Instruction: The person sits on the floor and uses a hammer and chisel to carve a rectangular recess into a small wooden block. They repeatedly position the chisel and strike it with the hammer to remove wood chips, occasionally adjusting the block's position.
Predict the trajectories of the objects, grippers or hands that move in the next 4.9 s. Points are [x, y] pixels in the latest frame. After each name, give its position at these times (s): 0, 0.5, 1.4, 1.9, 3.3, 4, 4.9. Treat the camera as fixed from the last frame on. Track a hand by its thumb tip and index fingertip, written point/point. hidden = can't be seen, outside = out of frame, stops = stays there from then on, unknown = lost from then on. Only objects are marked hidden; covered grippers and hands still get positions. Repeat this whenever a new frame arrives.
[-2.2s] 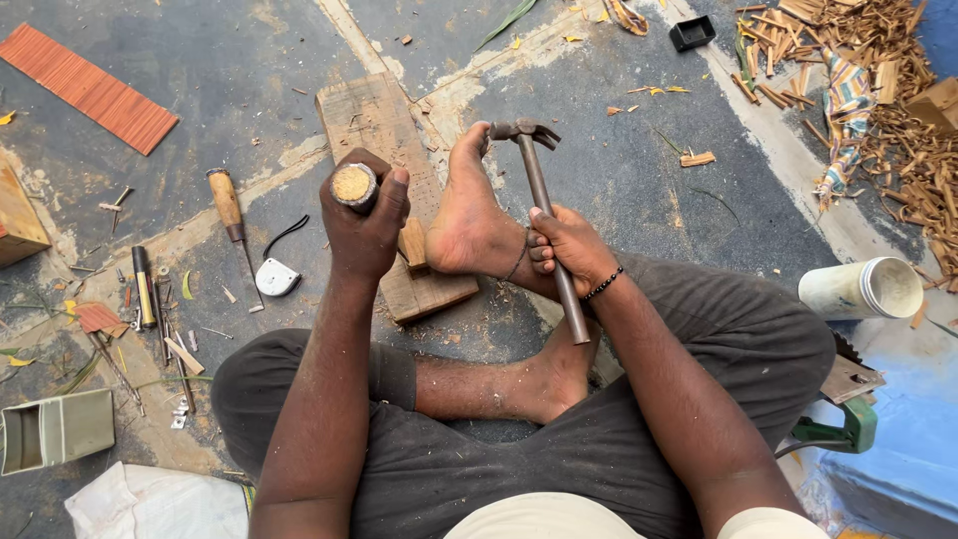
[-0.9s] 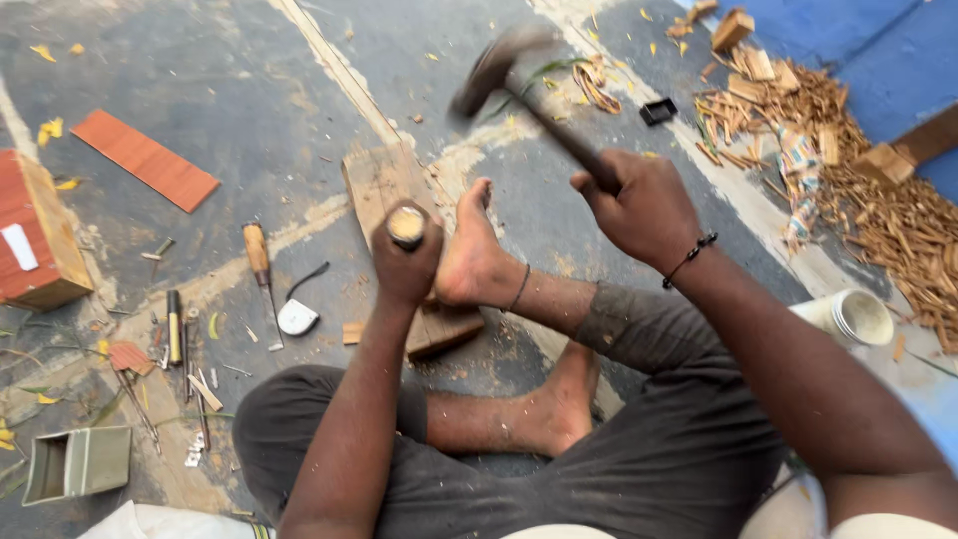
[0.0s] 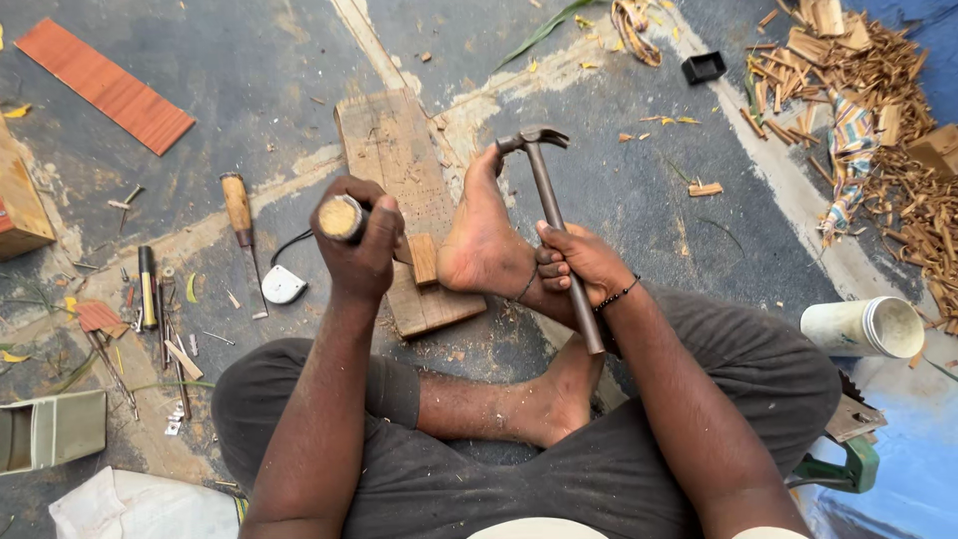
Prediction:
claw hammer: [554, 222] [551, 220] [552, 220] [816, 114] [554, 210] [587, 169] [632, 159]
wide chisel with black handle: [353, 226] [350, 217] [374, 192] [415, 175] [388, 228] [430, 203] [410, 203]
left hand: [388, 198]/[383, 210] [386, 192]/[380, 203] [412, 161]/[400, 177] [450, 163]/[437, 172] [424, 202]/[415, 215] [468, 190]/[452, 193] [442, 191]/[430, 189]
right hand: [543, 224]/[554, 236] [534, 229]/[548, 238] [532, 233]/[548, 244] [768, 136]/[707, 160] [540, 215]/[551, 229] [564, 204]/[596, 218] [591, 201]/[614, 232]

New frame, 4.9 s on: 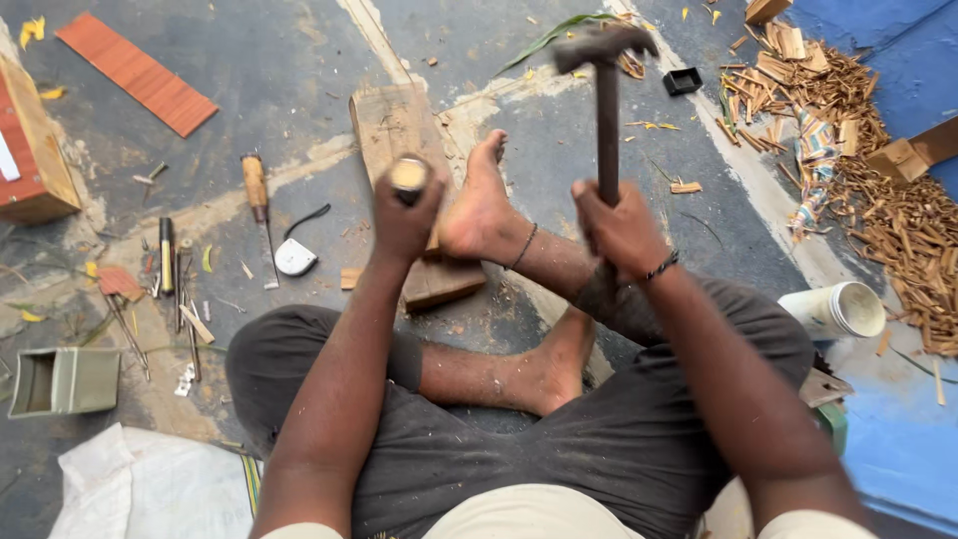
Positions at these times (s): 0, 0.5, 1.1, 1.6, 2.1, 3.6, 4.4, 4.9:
claw hammer: [608, 150] [557, 230] [555, 211] [577, 119] [548, 206] [535, 228] stops
wide chisel with black handle: [409, 184] [372, 180] [384, 165] [403, 151] [323, 163] [324, 237] stops
small wooden block: [433, 240] [433, 240] [433, 240] [433, 240] [433, 240] [433, 240] [426, 231] [415, 222]
left hand: [437, 178]/[427, 176] [410, 165]/[402, 174] [423, 152]/[410, 164] [437, 151]/[424, 158] [345, 148]/[327, 144] [400, 211]/[356, 176] [423, 232]/[399, 211] [416, 241]/[420, 206]
right hand: [572, 187]/[593, 217] [540, 233]/[552, 252] [537, 230]/[546, 248] [539, 135]/[562, 143] [527, 218]/[538, 237] [520, 230]/[529, 240] stops

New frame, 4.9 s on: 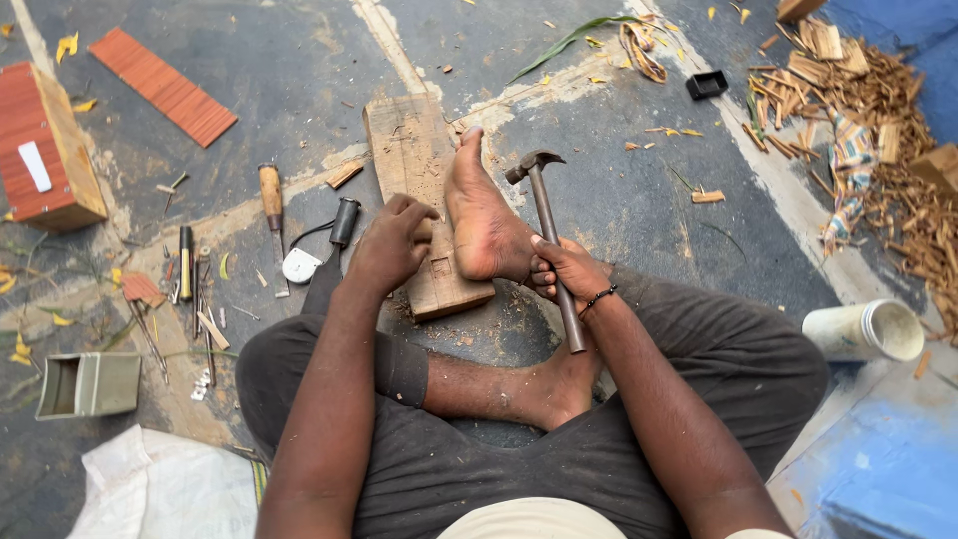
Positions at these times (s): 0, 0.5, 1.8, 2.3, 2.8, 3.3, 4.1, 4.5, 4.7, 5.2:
claw hammer: [549, 235] [550, 228] [550, 223] [551, 230] [542, 224] [542, 223] [539, 223] [541, 222] [540, 222] [578, 196]
wide chisel with black handle: [337, 247] [337, 247] [337, 247] [334, 216] [332, 210] [366, 197] [391, 202] [396, 204] [396, 202] [403, 187]
small wooden block: [422, 234] [423, 238] [442, 248] [430, 253] stops
left hand: [430, 248]/[434, 213] [427, 261]/[422, 215] [449, 277]/[439, 223] [355, 209]/[330, 189] [355, 214]/[321, 192] [413, 180]/[398, 190] [433, 190]/[417, 202] [437, 191]/[421, 204] [439, 191]/[421, 204] [443, 183]/[429, 187]

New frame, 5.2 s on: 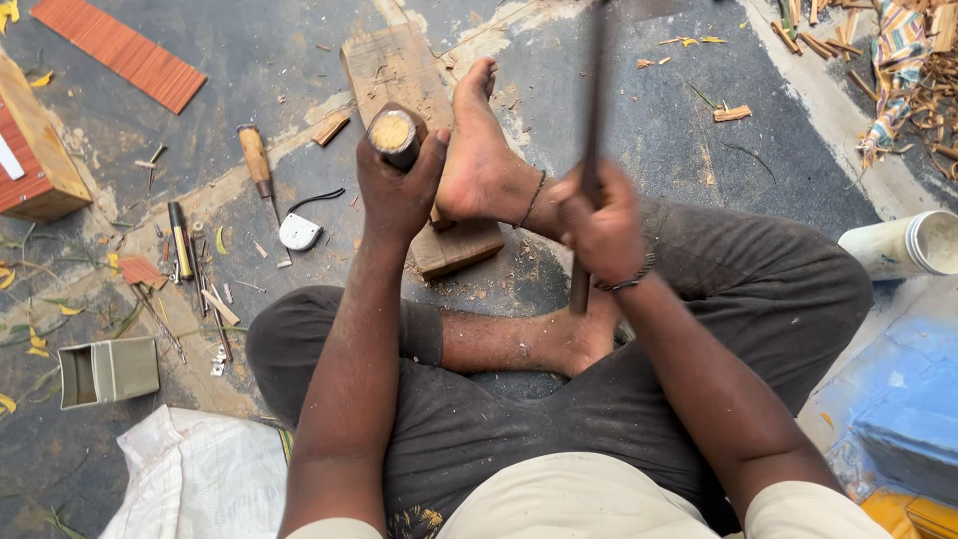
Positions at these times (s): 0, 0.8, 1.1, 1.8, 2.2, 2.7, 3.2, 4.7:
claw hammer: [591, 135] [701, 51] [553, 63] [563, 152] [556, 157] [668, 1] [605, 83] [778, 50]
wide chisel with black handle: [397, 144] [410, 146] [397, 147] [371, 143] [376, 131] [393, 127] [376, 113] [369, 139]
left hand: [441, 136]/[426, 142] [453, 140]/[435, 144] [440, 133]/[422, 142] [420, 125]/[403, 139] [423, 119]/[406, 134] [438, 119]/[422, 126] [421, 100]/[410, 115] [414, 107]/[415, 112]
right hand: [550, 185]/[566, 193] outside [611, 93]/[634, 92] [540, 178]/[555, 187] [531, 186]/[540, 192] [698, 8]/[695, 21] [577, 142]/[587, 151] [686, 66]/[690, 89]

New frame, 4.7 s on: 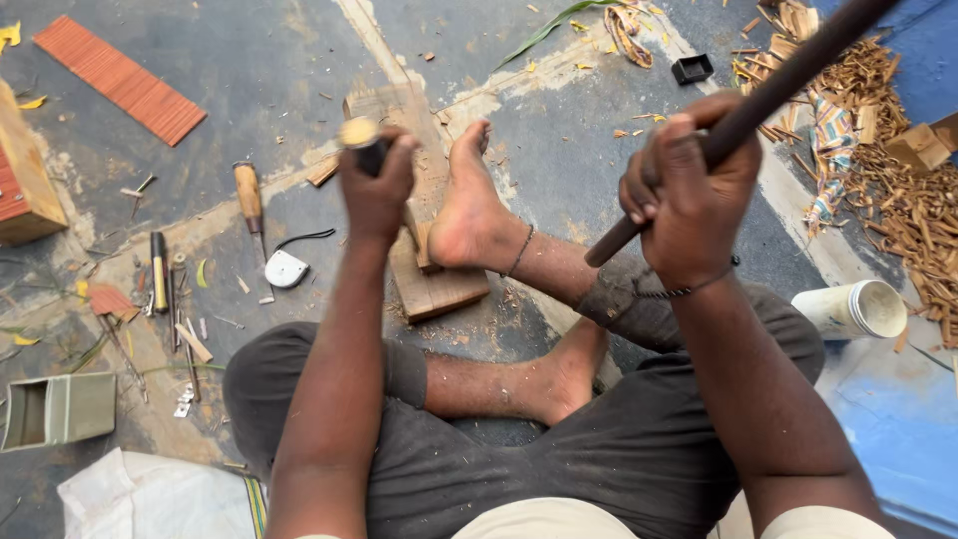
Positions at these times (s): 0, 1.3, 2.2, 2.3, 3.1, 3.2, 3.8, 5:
claw hammer: [756, 112] [780, 84] [537, 169] [541, 184] [533, 185] [565, 153] [538, 126] [722, 101]
wide chisel with black handle: [374, 162] [408, 172] [325, 204] [307, 205] [366, 161] [376, 159] [425, 175] [407, 171]
left hand: [416, 135]/[416, 141] [441, 170]/[439, 165] [320, 159]/[318, 164] [291, 165]/[291, 172] [405, 152]/[401, 155] [416, 152]/[410, 155] [455, 168]/[438, 168] [441, 165]/[433, 164]
right hand: [680, 119]/[681, 139] [682, 102]/[680, 105] [532, 222]/[551, 227] [526, 228]/[537, 236] [528, 233]/[534, 237] [545, 217]/[548, 226] [583, 181]/[614, 176] [650, 144]/[677, 155]

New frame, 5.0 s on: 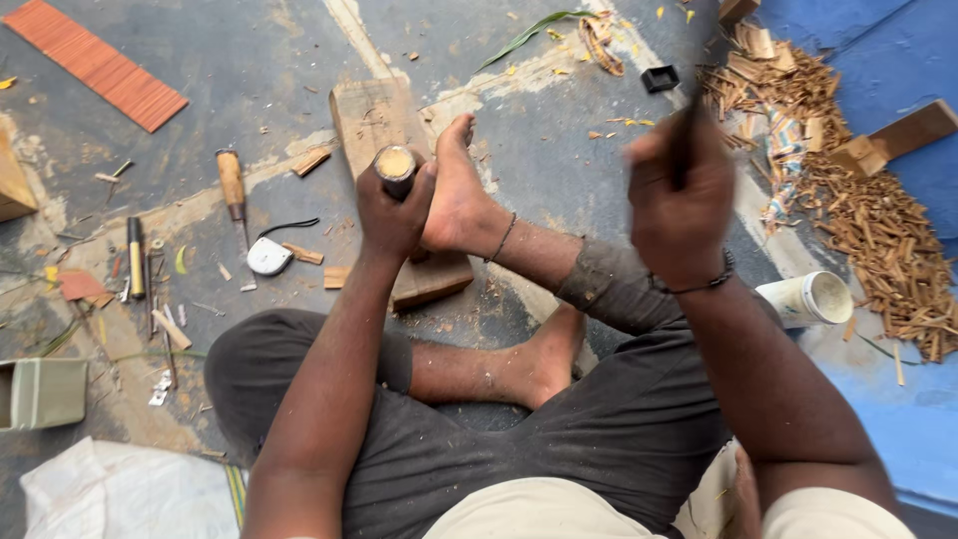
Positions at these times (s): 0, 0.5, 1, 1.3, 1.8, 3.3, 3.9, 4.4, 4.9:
claw hammer: [692, 105] [715, 126] [630, 135] [515, 181] [497, 181] [631, 178] [494, 162] [496, 173] [580, 187]
wide chisel with black handle: [397, 174] [410, 176] [408, 183] [405, 181] [393, 175] [403, 177] [394, 186] [392, 186] [328, 189]
left hand: [430, 168]/[422, 168] [441, 173]/[406, 150] [439, 175]/[427, 177] [439, 169]/[427, 160] [433, 160]/[419, 161] [435, 172]/[419, 171] [426, 175]/[412, 172] [423, 176]/[409, 172] [344, 200]/[311, 177]
right hand: [629, 144]/[653, 154] [662, 140]/[671, 148] [579, 193]/[607, 194] [556, 228]/[579, 215] [539, 227]/[562, 209] [593, 168]/[611, 164] [556, 192]/[576, 189] [537, 218]/[560, 207] [572, 190]/[572, 201]

